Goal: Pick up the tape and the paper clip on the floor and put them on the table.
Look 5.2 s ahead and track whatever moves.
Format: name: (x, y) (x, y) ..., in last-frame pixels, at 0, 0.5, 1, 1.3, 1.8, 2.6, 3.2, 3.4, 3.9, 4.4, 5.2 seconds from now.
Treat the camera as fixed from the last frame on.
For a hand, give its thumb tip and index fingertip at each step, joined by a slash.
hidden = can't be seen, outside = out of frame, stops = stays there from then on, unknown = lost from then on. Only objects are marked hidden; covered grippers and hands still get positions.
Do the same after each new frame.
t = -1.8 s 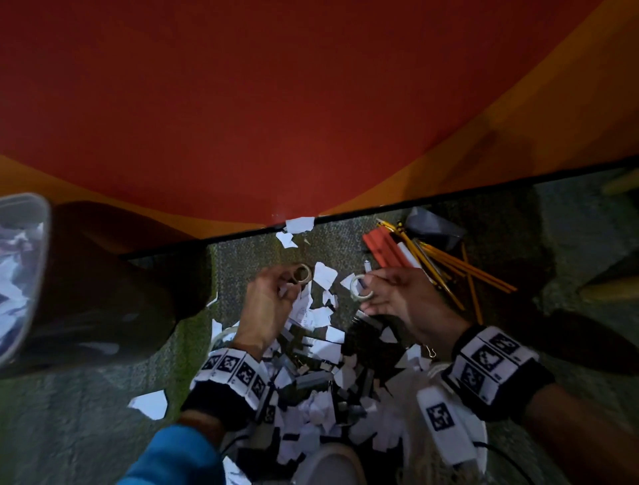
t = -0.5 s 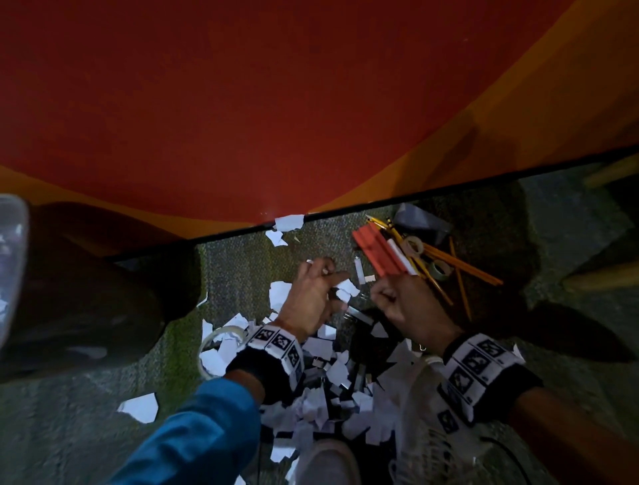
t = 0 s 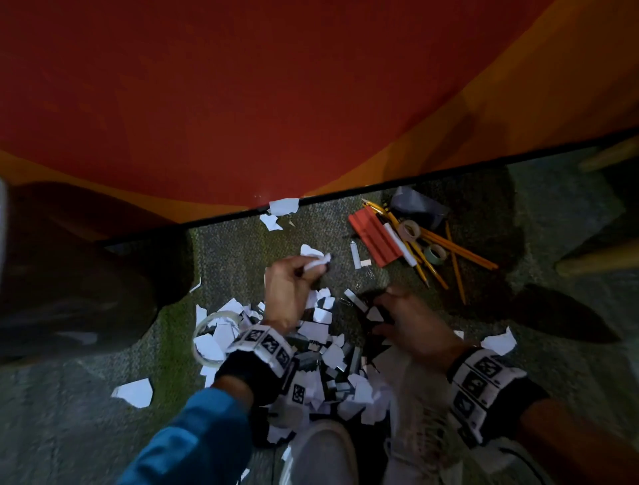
handful of white paper scraps: (316, 263) (296, 299) (304, 309) (285, 292) (279, 286) (277, 279) (289, 282) (290, 283) (230, 269) outside hidden
handful of white paper scraps: hidden (346, 295) (324, 298) (330, 291) (322, 321) (320, 312) (308, 255) (309, 259) (281, 226) outside hidden
left hand: (325, 266)/(325, 260) (302, 299)/(301, 275) (317, 307)/(312, 303) (291, 295)/(287, 291) (281, 281)/(262, 264) (284, 281)/(271, 266) (303, 294)/(293, 265) (302, 291)/(296, 275) (244, 264)/(237, 268) outside outside
right hand: (374, 332)/(375, 313) (348, 296)/(354, 302) (334, 302)/(329, 302) (329, 295)/(330, 300) (323, 322)/(320, 322) (323, 313)/(320, 312) (311, 264)/(310, 247) (307, 266)/(307, 260) (273, 234)/(280, 222) outside outside

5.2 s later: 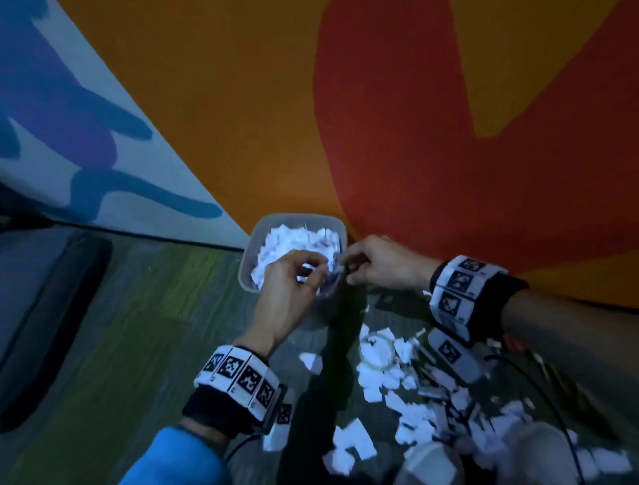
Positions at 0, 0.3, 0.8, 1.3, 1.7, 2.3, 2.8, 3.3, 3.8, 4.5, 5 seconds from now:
large thin tape ring: (377, 351) (377, 351) (377, 351) (444, 323) (513, 325) (510, 329) stops
handful of white paper scraps: hidden hidden hidden hidden hidden (369, 335) (368, 367) (371, 371) (366, 337) (265, 239) hidden
handful of white paper scraps: hidden hidden hidden hidden hidden hidden (390, 340) (388, 354) (404, 308) (331, 235) hidden
left hand: (323, 267)/(327, 267) (368, 366)/(375, 362) (375, 368)/(378, 362) (436, 339)/(438, 328) (423, 358)/(406, 330) (375, 340)/(376, 332) (389, 374)/(364, 358) (370, 376)/(370, 368) (377, 337)/(373, 335) (266, 241)/(261, 228) (327, 268)/(330, 257)
right hand: (348, 281)/(340, 267) (402, 352)/(399, 344) (413, 376)/(410, 376) (457, 327)/(456, 336) (512, 336)/(519, 335) (459, 356)/(456, 357) (405, 347)/(390, 321) (406, 356)/(386, 353) (398, 311)/(402, 305) (336, 239)/(324, 231) (370, 283)/(361, 250)

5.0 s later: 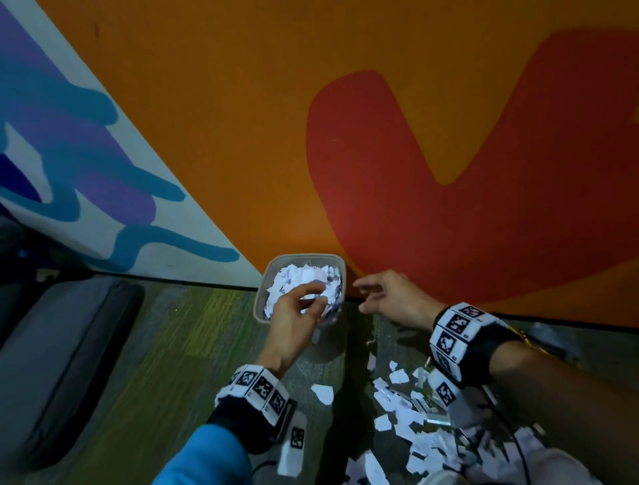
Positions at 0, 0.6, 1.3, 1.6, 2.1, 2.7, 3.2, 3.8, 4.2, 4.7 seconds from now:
handful of white paper scraps: hidden hidden hidden hidden (418, 445) (410, 448) (414, 457) (351, 473) (372, 471) (380, 470)
handful of white paper scraps: hidden hidden hidden hidden (439, 436) (425, 435) (443, 431) (422, 461) (409, 462) (403, 460)
left hand: (323, 297)/(326, 289) (346, 359)/(348, 355) (421, 466)/(417, 433) outside/(450, 443) (424, 449)/(426, 448) (426, 481)/(413, 446) (419, 462)/(414, 450) outside/(337, 448) outside/(367, 453) (375, 472)/(381, 469)
right hand: (361, 309)/(353, 282) (393, 373)/(388, 357) (490, 443)/(489, 446) (473, 461)/(487, 413) (459, 441)/(448, 432) (424, 445)/(427, 428) (440, 428)/(449, 433) outside/(437, 450) outside/(411, 443) (409, 465)/(410, 476)

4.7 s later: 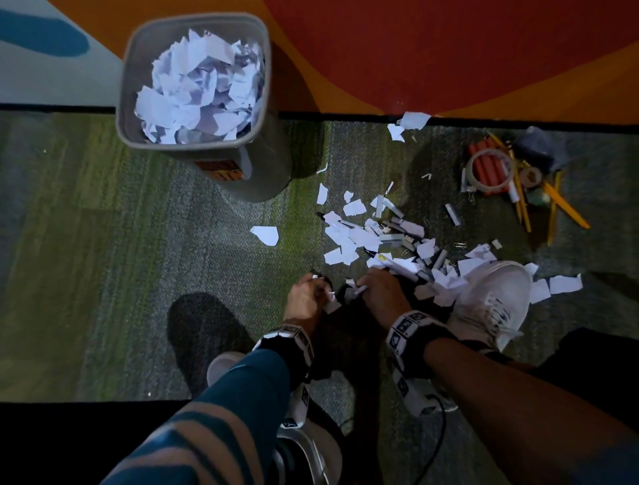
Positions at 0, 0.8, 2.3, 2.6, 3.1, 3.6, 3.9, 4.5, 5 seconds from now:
handful of white paper scraps: (330, 299) (124, 26) hidden hidden hidden hidden hidden hidden hidden
handful of white paper scraps: (354, 289) (227, 39) hidden hidden hidden hidden hidden hidden hidden
handful of white paper scraps: hidden hidden (315, 306) (322, 303) (329, 291) (333, 255) (332, 259) (336, 238) (341, 236)
handful of white paper scraps: hidden hidden (350, 291) (350, 291) (351, 289) (341, 286) (340, 285) (362, 230) (367, 211)
left hand: (325, 301)/(331, 298) (150, 9)/(147, 7) (305, 308)/(316, 279) (312, 316)/(329, 281) (322, 291)/(325, 291) (337, 265)/(331, 241) (335, 261)/(335, 253) (345, 243)/(334, 224) (348, 236)/(346, 230)
right hand: (360, 294)/(361, 301) (217, 48)/(216, 43) (355, 301)/(356, 284) (375, 306)/(362, 270) (374, 298)/(371, 296) (344, 293)/(340, 275) (339, 291)/(337, 286) (360, 240)/(363, 227) (365, 214)/(371, 226)

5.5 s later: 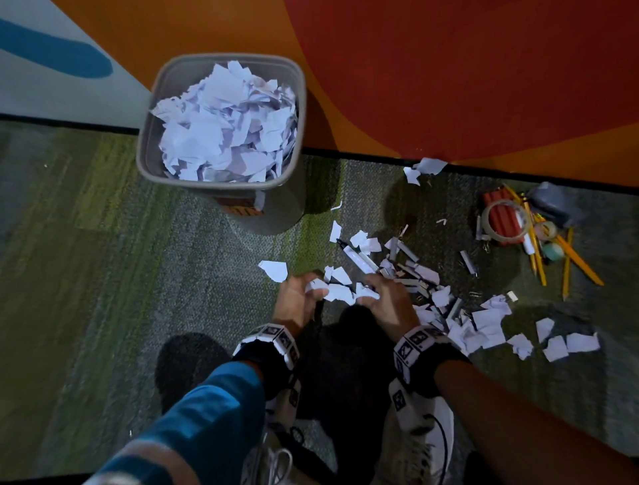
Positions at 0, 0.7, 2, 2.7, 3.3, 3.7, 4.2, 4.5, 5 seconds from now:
handful of white paper scraps: (318, 287) (331, 274) (170, 51) (135, 63) hidden hidden hidden hidden hidden
handful of white paper scraps: (365, 292) (374, 279) (272, 67) (208, 48) hidden hidden hidden hidden hidden
handful of white paper scraps: (274, 270) (274, 270) (274, 270) (274, 270) (274, 270) (274, 270) (274, 270) (277, 270) (345, 297)
handful of white paper scraps: hidden hidden hidden hidden hidden hidden (321, 300) (322, 300) (387, 308)
left hand: (327, 292)/(324, 285) (335, 276)/(334, 265) (192, 51)/(187, 51) (151, 62)/(153, 42) (212, 64)/(172, 39) (265, 179)/(256, 187) (269, 284)/(257, 269) (277, 274)/(272, 266) (346, 298)/(353, 279)
right hand: (359, 300)/(364, 280) (372, 289)/(376, 284) (263, 100)/(274, 97) (230, 48)/(233, 58) (235, 68)/(249, 78) (268, 177)/(274, 175) (326, 304)/(320, 277) (329, 303)/(329, 297) (386, 314)/(386, 300)

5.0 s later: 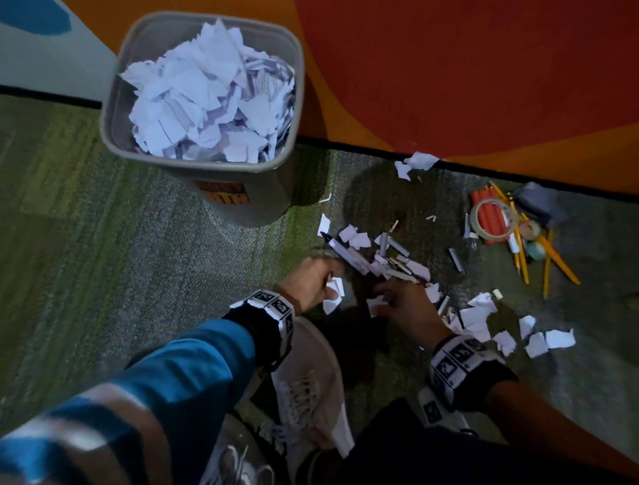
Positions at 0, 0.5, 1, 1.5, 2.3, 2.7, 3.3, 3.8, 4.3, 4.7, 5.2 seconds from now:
handful of white paper scraps: (333, 294) (334, 301) (330, 230) (331, 231) (323, 230) (294, 234) outside hidden hidden hidden hidden
handful of white paper scraps: (376, 305) (379, 304) (354, 237) (347, 239) (324, 195) (343, 165) (220, 6) hidden hidden hidden hidden
left hand: (334, 295)/(342, 275) (338, 288)/(339, 289) (328, 221)/(323, 211) (322, 225)/(324, 224) (321, 224)/(322, 223) (297, 229)/(297, 224) (153, 19)/(149, 5) outside (327, 182)/(340, 173) (390, 261)/(394, 262) (445, 311)/(458, 294)
right hand: (375, 312)/(375, 297) (374, 308)/(378, 307) (369, 238)/(342, 220) (355, 243)/(347, 239) (329, 200)/(327, 202) (338, 168)/(356, 180) (209, 17)/(215, 13) outside (405, 186)/(400, 186) (448, 283)/(447, 291) (441, 338)/(477, 308)

